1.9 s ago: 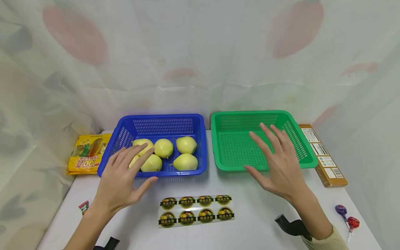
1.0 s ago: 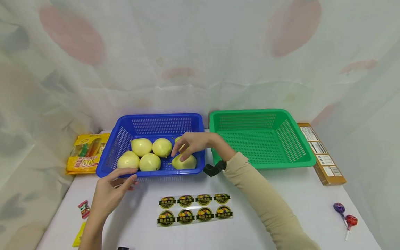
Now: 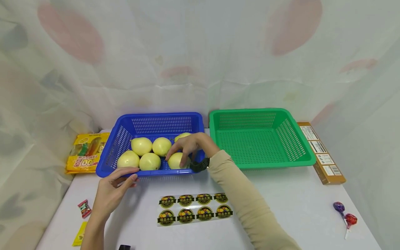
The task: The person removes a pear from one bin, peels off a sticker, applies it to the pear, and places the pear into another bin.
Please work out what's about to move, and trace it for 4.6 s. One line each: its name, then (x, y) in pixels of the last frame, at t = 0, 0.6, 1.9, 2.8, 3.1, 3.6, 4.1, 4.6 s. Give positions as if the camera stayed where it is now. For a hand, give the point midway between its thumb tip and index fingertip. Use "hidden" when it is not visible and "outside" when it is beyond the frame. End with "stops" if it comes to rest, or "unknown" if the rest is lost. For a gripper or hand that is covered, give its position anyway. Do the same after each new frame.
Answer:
yellow pear: (178, 161) (175, 160) (247, 195) (242, 198) (242, 205) stops
clear sticker sheet: (195, 208) (195, 208) (195, 208) (195, 208) (193, 210) (185, 223) (179, 230) (177, 216)
round black and gold sticker: (221, 197) (221, 197) (221, 197) (221, 197) (221, 197) (211, 205) (207, 215) (204, 211)
round black and gold sticker: (203, 199) (203, 199) (203, 199) (203, 199) (202, 200) (195, 208) (189, 218) (183, 211)
left hand: (131, 174) (133, 173) (133, 172) (173, 194) (202, 202) (202, 208) (196, 215) (189, 212)
right hand: (168, 164) (165, 163) (241, 196) (240, 197) (239, 194) (216, 214) (201, 219) (198, 211)

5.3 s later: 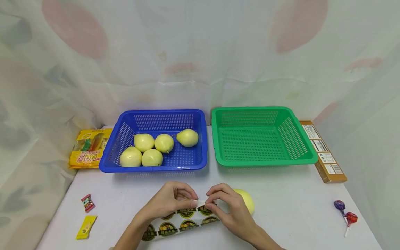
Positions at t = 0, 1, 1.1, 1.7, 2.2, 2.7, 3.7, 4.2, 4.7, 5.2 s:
yellow pear: (242, 201) (234, 209) (233, 211) (234, 211) (234, 211) (231, 210) stops
clear sticker sheet: (179, 219) (170, 210) stops
round black and gold sticker: (206, 209) (237, 183) (235, 187) (236, 211) (237, 211) (234, 213) (234, 209) stops
round black and gold sticker: (186, 211) (180, 197) stops
left hand: (192, 203) (226, 211) (229, 212) (228, 211) (229, 211) (231, 208) (229, 206) stops
right hand: (203, 206) (238, 192) (237, 193) (236, 210) (236, 210) (235, 200) (235, 200) (227, 203) (229, 200) (230, 203)

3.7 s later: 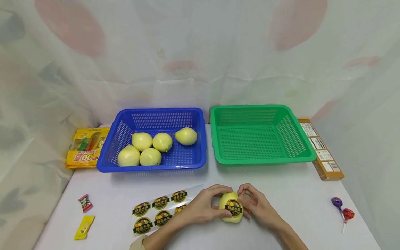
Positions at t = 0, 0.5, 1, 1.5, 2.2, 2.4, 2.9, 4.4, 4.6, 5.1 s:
yellow pear: (231, 207) (232, 208) (231, 207) (231, 206) (232, 207) (232, 208) (233, 203) (232, 128) (230, 131) (227, 132)
round black and gold sticker: (233, 208) (233, 207) (233, 208) (234, 206) (235, 209) (237, 209) (238, 203) (231, 123) (229, 127) (225, 129)
left hand: (229, 205) (230, 206) (229, 205) (228, 205) (229, 206) (230, 206) (221, 188) (229, 162) stops
right hand: (234, 198) (227, 202) (229, 199) (229, 202) (230, 197) (233, 193) (231, 205) (222, 124) stops

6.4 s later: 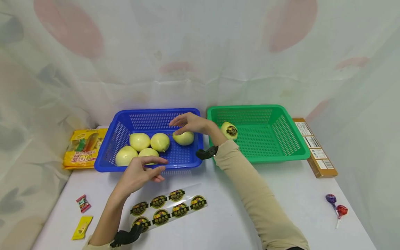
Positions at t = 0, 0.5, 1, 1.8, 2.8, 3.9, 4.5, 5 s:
yellow pear: (183, 137) (179, 140) (176, 141) (226, 189) (233, 200) stops
left hand: (161, 167) (161, 167) (161, 167) (161, 167) (160, 167) (168, 199) (168, 204) (169, 200)
right hand: (168, 130) (167, 140) (164, 142) (218, 189) (228, 198) (177, 196) (176, 200) (174, 198)

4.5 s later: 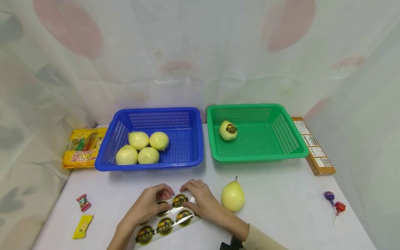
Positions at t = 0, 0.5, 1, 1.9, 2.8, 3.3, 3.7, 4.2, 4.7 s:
clear sticker sheet: (169, 215) (169, 211) (168, 211) (169, 210) (164, 206) stops
round black and gold sticker: (180, 201) (181, 199) (180, 199) (181, 197) (224, 186) (232, 197) (230, 195) (231, 194) (234, 193)
left hand: (168, 202) (169, 198) (167, 196) (168, 195) (164, 189) (214, 198) (225, 196) (226, 196) (227, 193)
right hand: (176, 199) (175, 196) (176, 194) (176, 193) (223, 184) (231, 194) (230, 193) (229, 193) (234, 184)

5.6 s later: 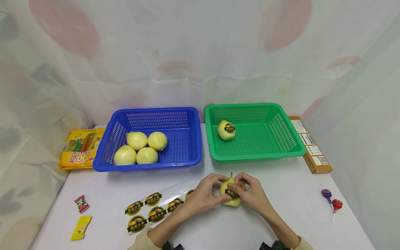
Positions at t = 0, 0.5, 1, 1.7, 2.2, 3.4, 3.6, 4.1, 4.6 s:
left hand: (226, 190) (225, 190) (224, 187) (224, 190) (224, 191) (222, 190) (222, 189) (223, 187) (223, 160)
right hand: (228, 186) (230, 186) (228, 185) (227, 179) (222, 183) (225, 181) (224, 182) (225, 188) (226, 201)

